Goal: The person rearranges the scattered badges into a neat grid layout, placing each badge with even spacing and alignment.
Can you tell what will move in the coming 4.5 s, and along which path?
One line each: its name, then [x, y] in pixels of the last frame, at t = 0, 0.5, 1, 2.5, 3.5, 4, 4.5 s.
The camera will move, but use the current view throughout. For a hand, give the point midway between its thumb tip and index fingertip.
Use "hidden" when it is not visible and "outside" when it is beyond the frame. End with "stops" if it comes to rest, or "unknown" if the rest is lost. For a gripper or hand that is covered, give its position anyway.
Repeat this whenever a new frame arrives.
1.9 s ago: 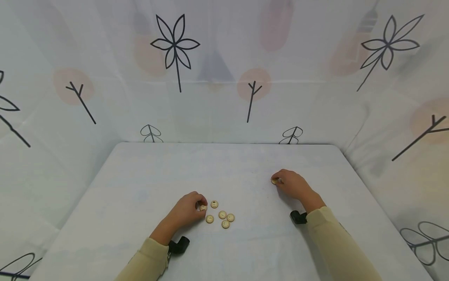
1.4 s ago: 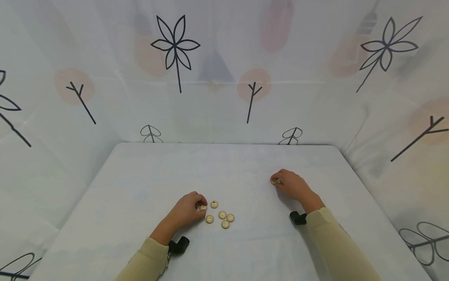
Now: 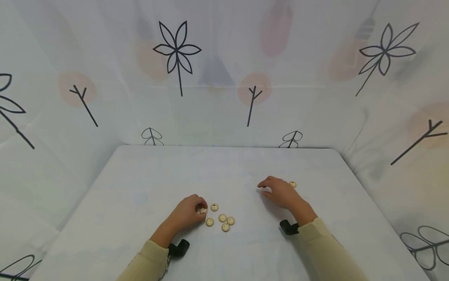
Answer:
round wooden badge: [231, 221] [231, 221] [231, 221] [231, 221] [230, 221] [236, 217] [241, 212]
right hand: [268, 192] [262, 197] [256, 204] [239, 223] [236, 224] [243, 220] [247, 216]

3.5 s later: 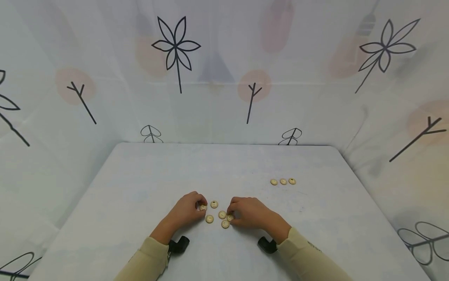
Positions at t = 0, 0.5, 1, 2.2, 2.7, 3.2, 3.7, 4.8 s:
round wooden badge: [230, 218] [236, 214] [241, 209] [254, 199] [260, 196] [265, 195] [270, 193] [276, 190]
right hand: [236, 221] [243, 217] [247, 213] [260, 202] [266, 199] [271, 197] [276, 195] [283, 193]

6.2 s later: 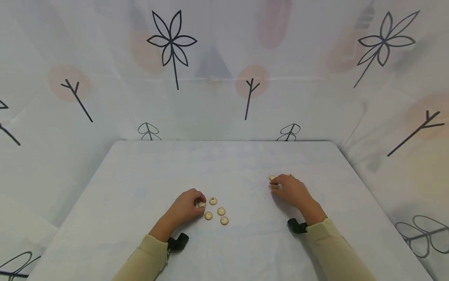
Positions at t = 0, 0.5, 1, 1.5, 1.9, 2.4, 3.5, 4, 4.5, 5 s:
right hand: [279, 189] [270, 191] [263, 195] [257, 200] [253, 204] [244, 210] [230, 221] [228, 225] stops

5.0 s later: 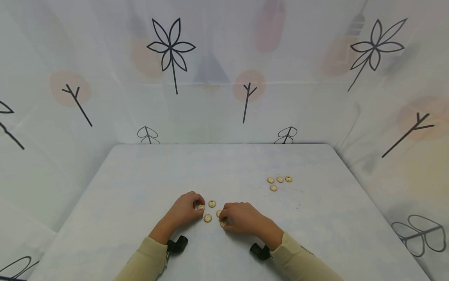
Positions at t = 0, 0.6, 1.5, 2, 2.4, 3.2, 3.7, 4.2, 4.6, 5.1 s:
round wooden badge: [224, 222] [226, 221] [239, 208] [251, 201] [257, 196] [267, 190] [274, 188] [278, 187] [282, 187] [283, 187]
right hand: [228, 227] [231, 224] [245, 213] [257, 204] [262, 199] [273, 193] [279, 191] [284, 190] [286, 189] [288, 188]

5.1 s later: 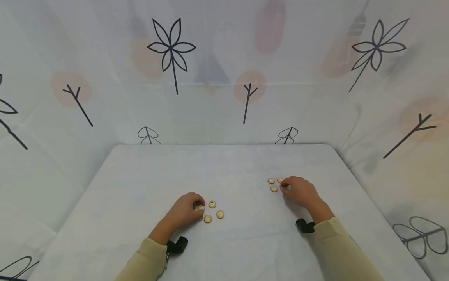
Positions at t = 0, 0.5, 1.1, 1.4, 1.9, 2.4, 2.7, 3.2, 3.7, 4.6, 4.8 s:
right hand: [289, 189] [289, 190] [289, 190] [286, 190] [279, 191] [270, 193] [262, 196] [251, 200] [241, 206] [225, 217] [225, 217]

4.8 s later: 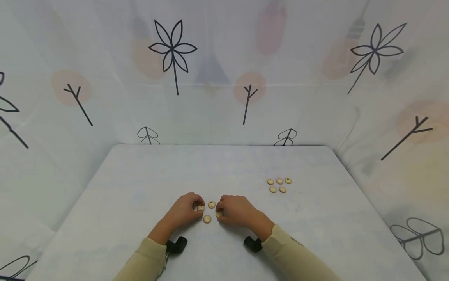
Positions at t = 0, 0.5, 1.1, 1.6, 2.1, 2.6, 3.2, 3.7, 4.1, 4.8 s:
round wooden badge: [220, 214] [223, 211] [231, 206] [241, 201] [249, 196] [257, 191] [269, 187] [278, 187] [284, 186] [289, 188]
right hand: [224, 217] [229, 215] [236, 209] [246, 203] [253, 198] [262, 194] [273, 190] [283, 188] [289, 188] [294, 189]

